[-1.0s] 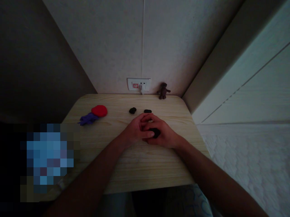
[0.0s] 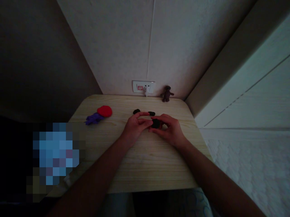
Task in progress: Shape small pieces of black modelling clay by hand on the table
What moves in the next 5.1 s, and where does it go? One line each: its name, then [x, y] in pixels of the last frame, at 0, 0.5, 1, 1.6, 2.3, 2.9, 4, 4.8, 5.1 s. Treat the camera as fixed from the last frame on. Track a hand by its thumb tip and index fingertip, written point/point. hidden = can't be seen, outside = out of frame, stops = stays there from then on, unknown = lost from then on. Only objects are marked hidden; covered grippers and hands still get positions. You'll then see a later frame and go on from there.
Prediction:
large round lump of black clay: [155, 124] [157, 130] [157, 129] [158, 129] [162, 128] [157, 132] [161, 127] stops
left hand: [153, 121]/[149, 114] [159, 130]/[153, 116] [157, 128]/[151, 114] [160, 131]/[155, 115] [158, 128]/[156, 118] [158, 129]/[154, 118] [154, 120]/[154, 116] [154, 122]/[155, 118] [156, 125]/[155, 118]
right hand: [150, 131]/[151, 119] [149, 133]/[151, 127] [148, 132]/[150, 127] [149, 131]/[151, 129] [151, 131]/[156, 130] [148, 137]/[153, 126] [150, 130]/[154, 130] [153, 130]/[156, 129] [152, 129]/[157, 129]

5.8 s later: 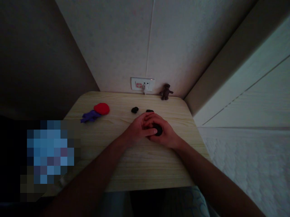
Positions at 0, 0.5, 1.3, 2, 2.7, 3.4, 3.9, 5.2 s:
large round lump of black clay: [157, 130] [158, 127] [158, 129] [156, 130] [158, 125] [160, 124] [155, 120] [158, 126]
left hand: [158, 132]/[155, 114] [158, 129]/[155, 113] [158, 131]/[155, 113] [158, 130]/[154, 113] [147, 114]/[149, 112] [154, 121]/[152, 115] [154, 120]/[153, 118] [157, 126]/[158, 125]
right hand: [148, 136]/[147, 130] [148, 133]/[152, 129] [146, 136]/[149, 132] [146, 135]/[148, 132] [149, 130]/[150, 128] [150, 126]/[153, 124] [150, 127]/[151, 115] [147, 131]/[146, 115]

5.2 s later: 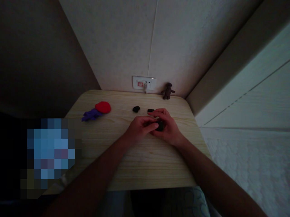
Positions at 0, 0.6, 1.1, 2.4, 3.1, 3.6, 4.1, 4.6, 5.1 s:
large round lump of black clay: [160, 125] [161, 126] [161, 130] [166, 122] [166, 123] [160, 125] [160, 127] [160, 129] [163, 123]
left hand: [159, 125]/[160, 125] [161, 127]/[161, 126] [162, 132]/[160, 132] [153, 116]/[156, 121] [154, 118]/[156, 122] [160, 125]/[157, 128] [159, 128]/[156, 130] [160, 130]/[155, 131] [153, 116]/[155, 119]
right hand: [149, 131]/[148, 114] [149, 131]/[149, 123] [149, 138]/[149, 133] [154, 127]/[160, 126] [154, 126]/[161, 126] [150, 130]/[153, 124] [149, 133]/[148, 127] [149, 134]/[151, 132] [150, 126]/[156, 127]

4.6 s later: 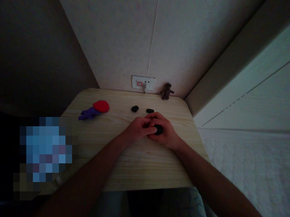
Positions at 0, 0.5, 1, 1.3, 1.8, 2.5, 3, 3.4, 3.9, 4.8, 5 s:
large round lump of black clay: [158, 130] [161, 124] [153, 120] [156, 127] [158, 129] [162, 123] [166, 122] [168, 120] [167, 120] [157, 125] [158, 128]
left hand: [158, 130]/[153, 131] [151, 116]/[153, 119] [155, 120]/[155, 120] [158, 126]/[158, 126] [159, 128]/[157, 130] [142, 109]/[147, 115] [143, 111]/[148, 117] [143, 111]/[148, 116] [144, 111]/[149, 117] [155, 124]/[154, 126] [158, 128]/[154, 130]
right hand: [147, 135]/[149, 132] [149, 126]/[155, 127] [148, 128]/[150, 116] [147, 132]/[154, 121] [147, 132]/[148, 131] [153, 124]/[154, 124] [155, 124]/[160, 125] [156, 122]/[161, 123] [155, 123]/[161, 123] [148, 131]/[152, 122] [148, 133]/[151, 127]

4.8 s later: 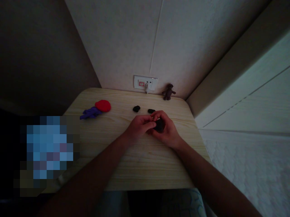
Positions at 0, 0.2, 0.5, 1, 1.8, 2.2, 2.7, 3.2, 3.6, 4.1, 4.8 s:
large round lump of black clay: [159, 125] [160, 128] [162, 127] [161, 131] [160, 131] [160, 131] [160, 129] stops
left hand: [157, 124]/[155, 127] [159, 128]/[156, 130] [161, 128]/[159, 130] [160, 130]/[156, 134] [160, 132]/[152, 132] [158, 133]/[155, 134] [159, 132]/[158, 132] [159, 131]/[158, 130] [159, 130]/[157, 131] [161, 133]/[157, 131] [161, 130]/[159, 129]
right hand: [150, 131]/[154, 123] [150, 133]/[153, 127] [148, 132]/[151, 128] [148, 136]/[154, 135] [149, 136]/[154, 132] [146, 138]/[147, 136] [149, 134]/[147, 129] [148, 133]/[151, 129] [147, 137]/[148, 131] [149, 134]/[151, 130] [147, 136]/[149, 127]

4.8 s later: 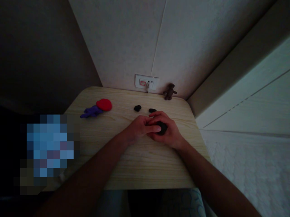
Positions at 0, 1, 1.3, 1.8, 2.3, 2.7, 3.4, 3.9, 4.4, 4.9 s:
large round lump of black clay: [161, 128] [165, 125] [166, 124] [155, 120] [154, 118] [156, 120] stops
left hand: [162, 130]/[161, 129] [150, 114]/[153, 119] [153, 116]/[156, 120] [154, 120]/[155, 120] [156, 117]/[156, 117] [157, 119]/[158, 120] [157, 118]/[158, 116] stops
right hand: [149, 135]/[150, 127] [151, 127]/[157, 127] [153, 126]/[159, 126] [153, 129]/[154, 115] [155, 124]/[156, 113] [154, 126]/[154, 115] [155, 124]/[154, 114] [153, 125]/[154, 114] [154, 124]/[155, 112] [154, 124]/[156, 113]

